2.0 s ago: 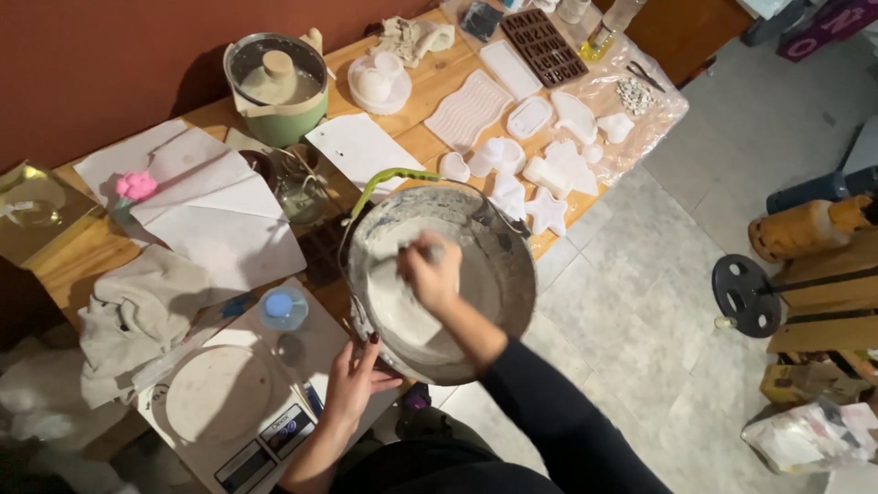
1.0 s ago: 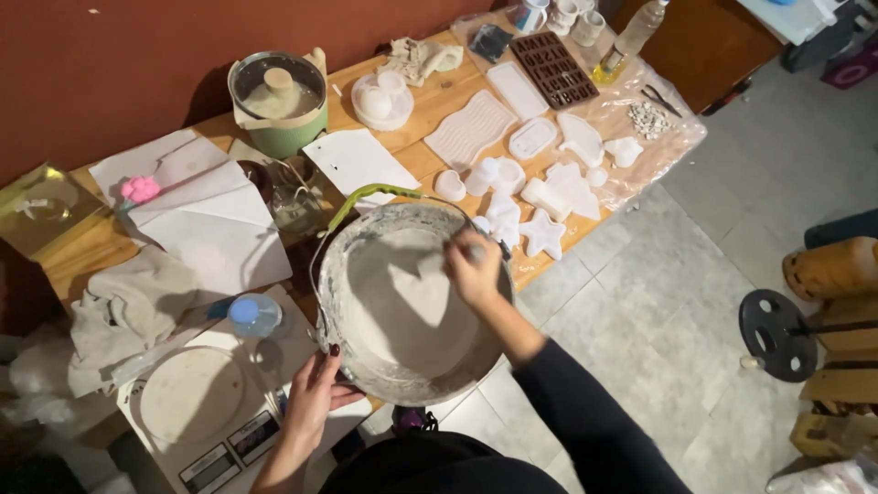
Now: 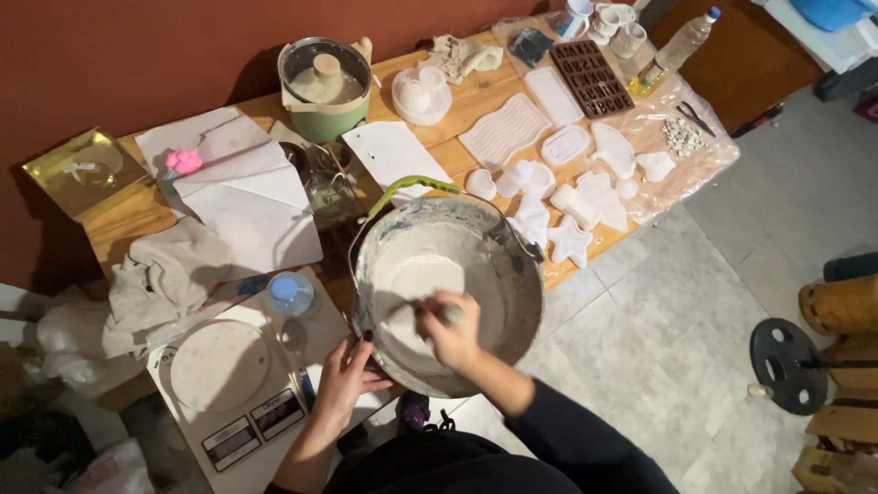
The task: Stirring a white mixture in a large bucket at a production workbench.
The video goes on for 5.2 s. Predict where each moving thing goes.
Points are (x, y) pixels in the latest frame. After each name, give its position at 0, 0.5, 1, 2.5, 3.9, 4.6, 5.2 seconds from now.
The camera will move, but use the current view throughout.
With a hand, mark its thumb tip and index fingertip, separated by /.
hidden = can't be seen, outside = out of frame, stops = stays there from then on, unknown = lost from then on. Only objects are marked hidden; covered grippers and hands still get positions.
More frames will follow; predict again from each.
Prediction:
plaster-coated metal spatula: (423, 312) (491, 306) (462, 247) (495, 302) (482, 242) (484, 298) (412, 322)
right hand: (425, 311)/(423, 319) (503, 306)/(503, 317) (469, 227)/(462, 234) (506, 301)/(508, 308) (483, 239)/(478, 239) (505, 269)/(504, 278) (421, 340)/(426, 336)

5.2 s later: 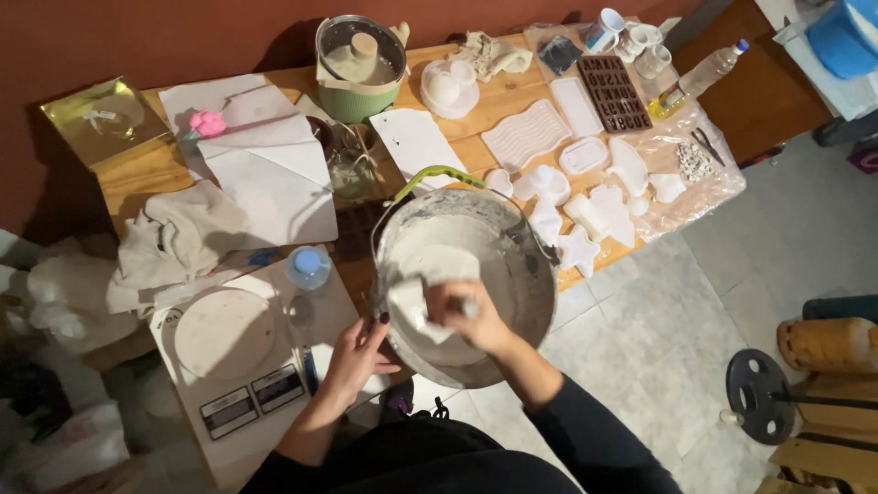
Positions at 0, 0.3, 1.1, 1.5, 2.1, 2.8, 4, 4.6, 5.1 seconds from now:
plaster-coated metal spatula: (431, 302) (526, 287) (515, 281) (457, 297) (521, 314) (446, 317) (478, 306) (480, 332) (546, 323)
right hand: (438, 321)/(443, 318) (539, 308)/(540, 303) (525, 283)/(520, 286) (456, 299)/(454, 304) (549, 343)/(539, 335) (462, 337)/(466, 335) (483, 314)/(488, 321) (494, 327)/(477, 347) (560, 344)/(554, 335)

